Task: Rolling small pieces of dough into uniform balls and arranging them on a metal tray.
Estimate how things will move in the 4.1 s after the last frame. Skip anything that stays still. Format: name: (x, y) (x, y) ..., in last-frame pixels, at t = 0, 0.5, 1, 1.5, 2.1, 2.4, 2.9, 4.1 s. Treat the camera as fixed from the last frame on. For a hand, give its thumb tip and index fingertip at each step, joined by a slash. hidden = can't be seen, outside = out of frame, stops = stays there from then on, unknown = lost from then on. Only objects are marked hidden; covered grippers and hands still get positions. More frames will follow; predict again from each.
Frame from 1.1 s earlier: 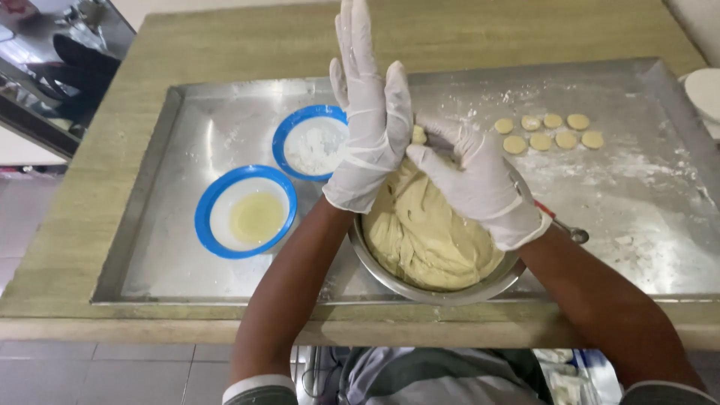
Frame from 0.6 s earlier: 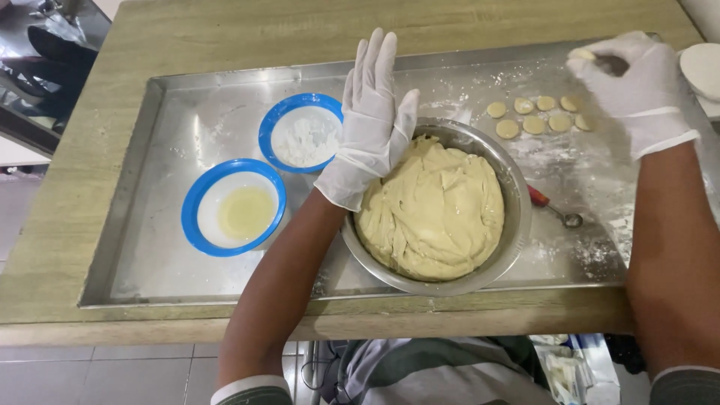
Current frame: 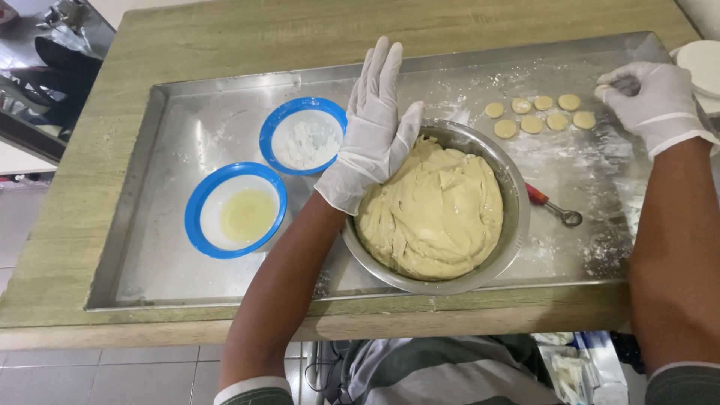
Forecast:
small dough piece: (602, 92) (596, 100) stops
left hand: (417, 107)/(395, 50) (436, 134)/(436, 106) (437, 136)/(442, 115) stops
right hand: (598, 94)/(600, 90) (592, 99)/(602, 93) (593, 89)/(610, 94) (588, 98)/(604, 99) (604, 91)/(615, 94) (603, 89)/(615, 95) stops

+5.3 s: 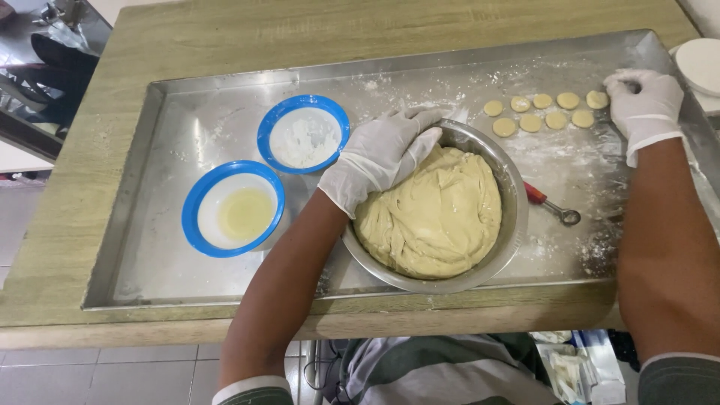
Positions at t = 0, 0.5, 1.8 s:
right hand: (618, 88)/(604, 87) (629, 92)/(595, 93) (596, 87)/(605, 87)

